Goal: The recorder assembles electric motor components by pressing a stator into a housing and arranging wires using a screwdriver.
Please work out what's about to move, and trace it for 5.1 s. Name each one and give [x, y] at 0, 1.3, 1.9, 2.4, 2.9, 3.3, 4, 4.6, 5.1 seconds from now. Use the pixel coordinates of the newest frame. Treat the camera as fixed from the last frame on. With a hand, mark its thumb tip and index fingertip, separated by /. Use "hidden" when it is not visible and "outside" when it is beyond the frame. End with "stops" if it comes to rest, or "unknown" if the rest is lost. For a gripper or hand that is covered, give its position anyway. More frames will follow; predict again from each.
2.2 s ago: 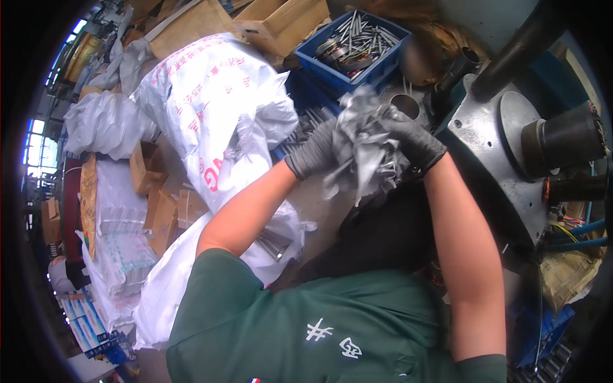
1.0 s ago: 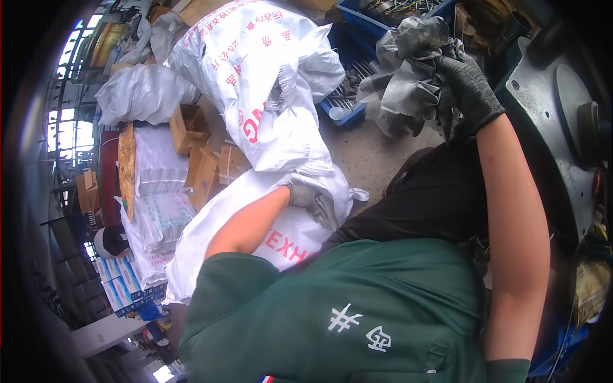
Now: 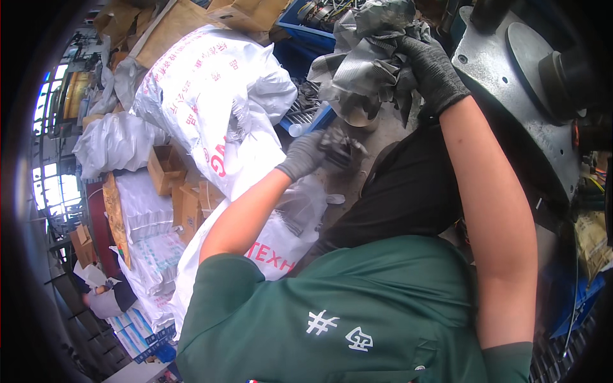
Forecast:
crumpled gray paper bundle: [366, 63] [361, 66] [370, 68] [364, 69] [372, 65] [365, 75] [348, 80] [359, 74] [348, 69]
cylindrical steel motor housing: [337, 151] hidden [344, 194] [351, 186] [335, 139] stops
gray wrapping paper sheet: [306, 199] [340, 202] [320, 194] [329, 183] [330, 122] hidden hidden hidden hidden
flattened white woven sack: [254, 244] [254, 244] [228, 246] [222, 251] [222, 251] [222, 251] [222, 251] [225, 245] [231, 246]
left hand: [323, 148]/[325, 139] [340, 224]/[337, 219] [321, 181]/[325, 184] [334, 197]/[332, 176] [314, 123]/[311, 113] [346, 77]/[356, 67] [279, 209]/[272, 201] [284, 214]/[274, 206] [298, 245]/[300, 241]
right hand: [389, 40]/[389, 34] [375, 48]/[375, 41] [385, 50]/[384, 42] [379, 52]/[380, 46] [388, 51]/[385, 47] [399, 72]/[374, 52] [351, 35]/[344, 23] [382, 38]/[377, 33] [375, 35]/[372, 34]

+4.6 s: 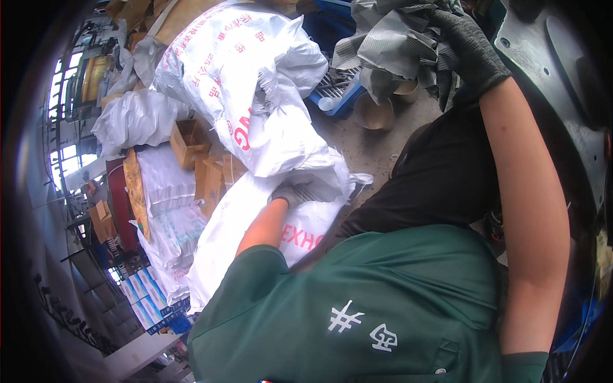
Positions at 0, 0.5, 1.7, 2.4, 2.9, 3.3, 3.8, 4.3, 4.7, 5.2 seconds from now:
crumpled gray paper bundle: [397, 48] [385, 41] [412, 60] [400, 54] [370, 68] [301, 108] [332, 145] [319, 42] hidden hidden
full white woven sack with red print: [247, 81] [247, 81] [247, 81] [247, 81] [247, 81] [247, 81] [248, 74] [250, 58] [248, 61] [243, 63]
flattened white woven sack: [247, 220] [254, 220] [222, 237] stops
left hand: [311, 190]/[300, 181] [323, 223]/[325, 219] [369, 64]/[369, 56] [363, 41]/[359, 32] [369, 82]/[383, 42] [293, 104]/[282, 88] [335, 152]/[339, 106] [268, 46]/[286, 30] [275, 49]/[273, 37] [259, 56]/[257, 48]
right hand: [422, 12]/[416, 7] [414, 9]/[410, 7] [418, 34]/[408, 26] [405, 82]/[395, 53] [371, 80]/[350, 20] [310, 47]/[312, 39] [315, 54]/[332, 39] [342, 36]/[338, 27] [315, 66]/[308, 61] [321, 108]/[312, 94]

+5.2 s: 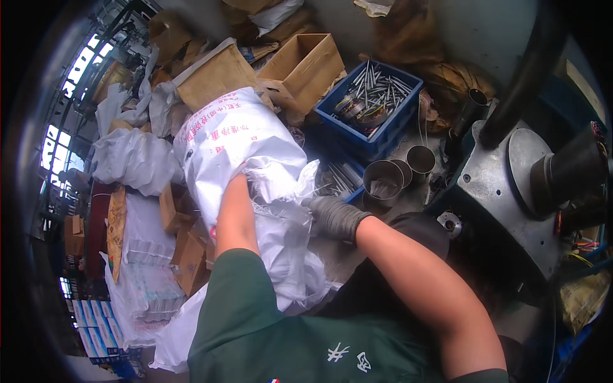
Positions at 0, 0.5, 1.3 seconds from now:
full white woven sack with red print: [244, 158] [260, 171] [247, 177]
left hand: [258, 154]/[257, 145] [301, 214]/[300, 207] [370, 194]/[362, 185]
right hand: [311, 228]/[305, 214] [361, 182]/[362, 163] unknown

